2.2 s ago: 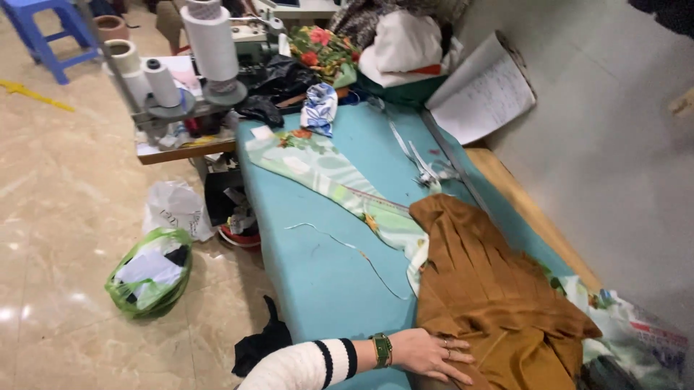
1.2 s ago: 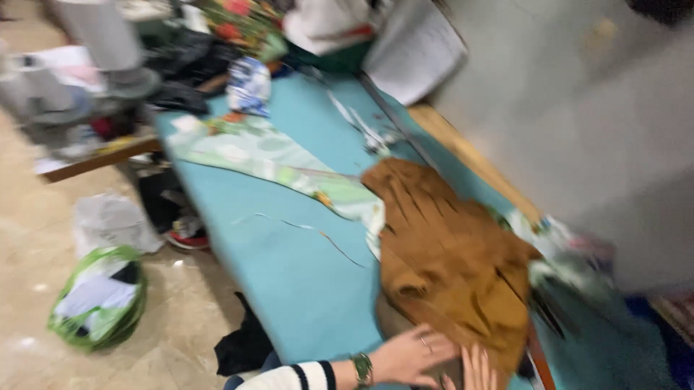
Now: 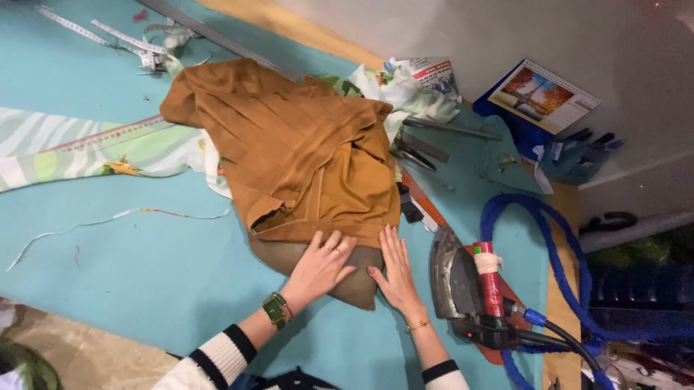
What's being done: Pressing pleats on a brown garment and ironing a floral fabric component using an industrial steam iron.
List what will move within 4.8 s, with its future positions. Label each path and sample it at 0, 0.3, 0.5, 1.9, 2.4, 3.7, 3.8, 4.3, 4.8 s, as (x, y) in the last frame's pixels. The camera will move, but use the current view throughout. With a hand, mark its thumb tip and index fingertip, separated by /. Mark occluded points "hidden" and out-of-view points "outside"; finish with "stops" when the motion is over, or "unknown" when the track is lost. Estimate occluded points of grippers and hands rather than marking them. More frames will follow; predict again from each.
steam iron with red handle and blue hose: (473, 290) (473, 290) (473, 287) (376, 273) (360, 270) (380, 279) (381, 274) (364, 262) (348, 258)
left hand: (355, 270)/(354, 245) (366, 270)/(369, 241) (368, 266)/(370, 238) (302, 265)/(302, 237) (281, 233)/(273, 226) (315, 231)/(308, 232) (315, 228)/(306, 230) (298, 223)/(308, 217) (284, 214)/(292, 205)
right hand: (365, 266)/(380, 230) (389, 262)/(405, 230) (477, 265)/(512, 254) (373, 274)/(387, 258) (352, 268)/(372, 257) (384, 279)/(400, 270) (385, 274)/(402, 265) (363, 260)/(383, 254) (342, 255)/(362, 247)

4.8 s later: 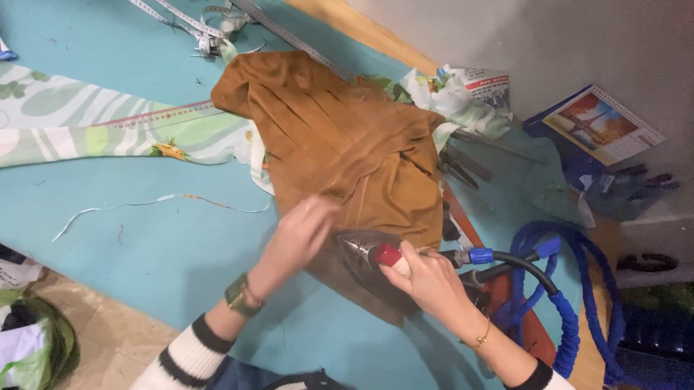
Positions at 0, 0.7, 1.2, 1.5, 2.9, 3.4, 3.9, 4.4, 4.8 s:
steam iron with red handle and blue hose: (385, 269) (373, 268) (376, 260) (382, 259) (396, 255) (411, 260) (477, 325) (530, 354) (509, 335)
left hand: (333, 220)/(342, 211) (309, 251)/(309, 242) (328, 261)/(330, 262) (334, 278)/(336, 275) (342, 273)/(337, 252) (349, 275)/(349, 258) (368, 283)/(374, 246) (366, 282)/(370, 244) (360, 280)/(366, 242)
right hand: (384, 268)/(403, 261) (375, 271)/(399, 254) (366, 269)/(392, 261) (370, 268)/(397, 262) (376, 265)/(406, 263) (393, 271)/(420, 268) (460, 311)/(472, 312) (520, 332)/(537, 330) (499, 303)/(512, 320)

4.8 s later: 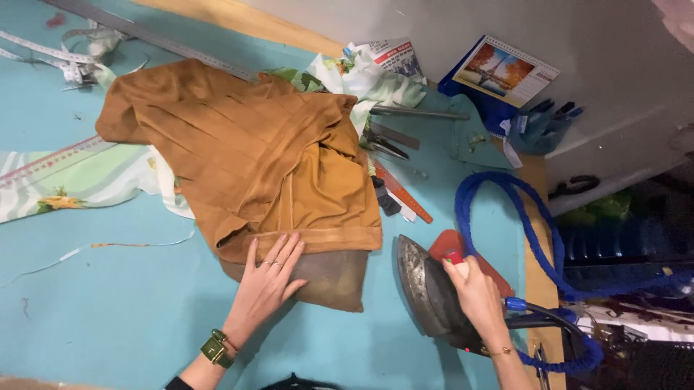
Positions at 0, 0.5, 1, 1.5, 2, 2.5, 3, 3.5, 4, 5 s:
brown pleated garment: (257, 155) (257, 155) (261, 160) (275, 193) (272, 190) (274, 184) (295, 172) (327, 55) (306, 167) (300, 164)
left hand: (308, 281)/(302, 242) (242, 259)/(269, 247) (266, 235)/(276, 227) (328, 237)/(321, 236) (308, 219)/(294, 206) (309, 188)/(318, 149) (314, 127)/(303, 115) (257, 109)/(275, 80) (265, 268)/(265, 267) (313, 293)/(310, 255)
right hand: (445, 264)/(461, 275) (457, 250)/(475, 232) (288, 238)/(283, 228) (419, 291)/(423, 288) (406, 242)/(404, 248) (423, 220)/(414, 220) (404, 177)/(405, 171) (424, 117)/(474, 68) (360, 263)/(360, 250) (331, 280)/(329, 247)

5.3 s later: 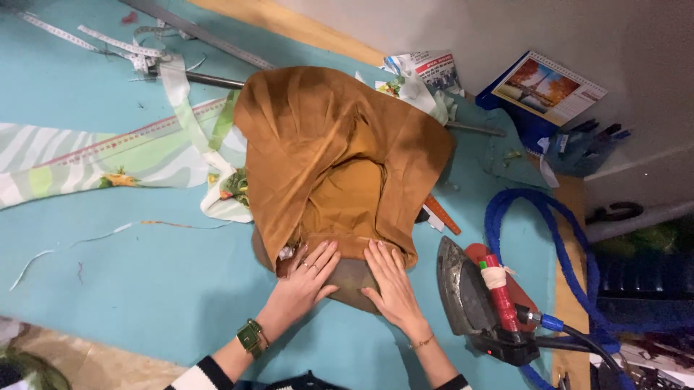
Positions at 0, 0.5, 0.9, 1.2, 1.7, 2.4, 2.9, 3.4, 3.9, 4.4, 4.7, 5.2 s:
steam iron with red handle and blue hose: (483, 300) (483, 300) (483, 300) (480, 301) (431, 305) (358, 282) (350, 282) (335, 278) (332, 277) (332, 271) (332, 268) (331, 265)
left hand: (339, 287)/(340, 252) (350, 291)/(351, 256) (351, 290)/(352, 255) (350, 290)/(351, 253) (344, 286)/(340, 252) (296, 255)/(304, 238) (289, 254)/(282, 238) (282, 242)/(277, 238) (283, 231)/(279, 240) (278, 220)/(272, 226) (281, 227)/(272, 227) (250, 228)/(247, 218)
right hand: (359, 285)/(365, 248) (390, 279)/(403, 246) (374, 290)/(381, 258) (478, 270)/(495, 259) (435, 287)/(443, 266) (360, 277)/(364, 255) (353, 283)/(353, 253) (333, 276)/(337, 249) (335, 282)/(339, 255) (328, 276)/(344, 258) stops

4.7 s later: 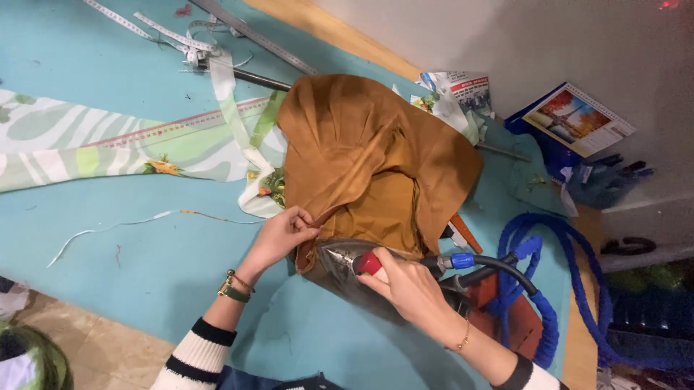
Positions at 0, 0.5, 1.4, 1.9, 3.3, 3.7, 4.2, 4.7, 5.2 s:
steam iron with red handle and blue hose: (369, 275) (369, 273) (381, 280) (376, 279) (507, 379) (509, 340) (515, 330) (508, 326) (508, 326)
left hand: (317, 230)/(309, 229) (291, 228)/(289, 218) (320, 267)/(321, 258) (179, 299)/(184, 307) (360, 318)/(367, 288) (376, 308)/(383, 269) (388, 286)/(401, 259) (433, 218)/(443, 211) (418, 100)/(448, 84)
right hand: (362, 279)/(380, 263) (358, 281)/(376, 262) (375, 284)/(396, 270) (366, 291)/(393, 275) (507, 337)/(518, 342) (511, 304)/(519, 311) (500, 300)/(521, 285) (426, 257)/(452, 250) (353, 230)/(372, 218)

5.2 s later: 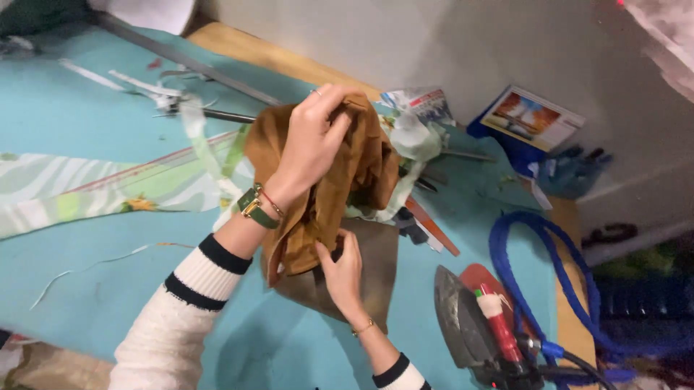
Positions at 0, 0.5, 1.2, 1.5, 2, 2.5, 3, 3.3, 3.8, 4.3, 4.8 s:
brown pleated garment: (322, 182) (370, 165) (317, 235) (341, 140) (352, 164) (345, 179) (345, 181) (343, 181) (343, 182) (342, 182) (338, 183)
left hand: (343, 115)/(364, 98) (239, 44)/(255, 26) (249, 138)/(261, 140) (271, 30)/(275, 30) (276, 220)/(280, 222) (273, 272)/(281, 258) (332, 275)/(330, 241) (335, 280)/(329, 243) (355, 275)/(349, 239) (361, 276)/(350, 236) (362, 272)/(351, 234)
right hand: (318, 243)/(336, 230) (512, 158)/(511, 144) (407, 240)/(408, 245) (482, 103)/(485, 105) (420, 230)/(422, 217) (407, 258)/(410, 243) (345, 262)/(344, 236) (370, 260)/(372, 235) (371, 249)/(377, 225) (363, 234)/(365, 226) (425, 234)/(424, 229)

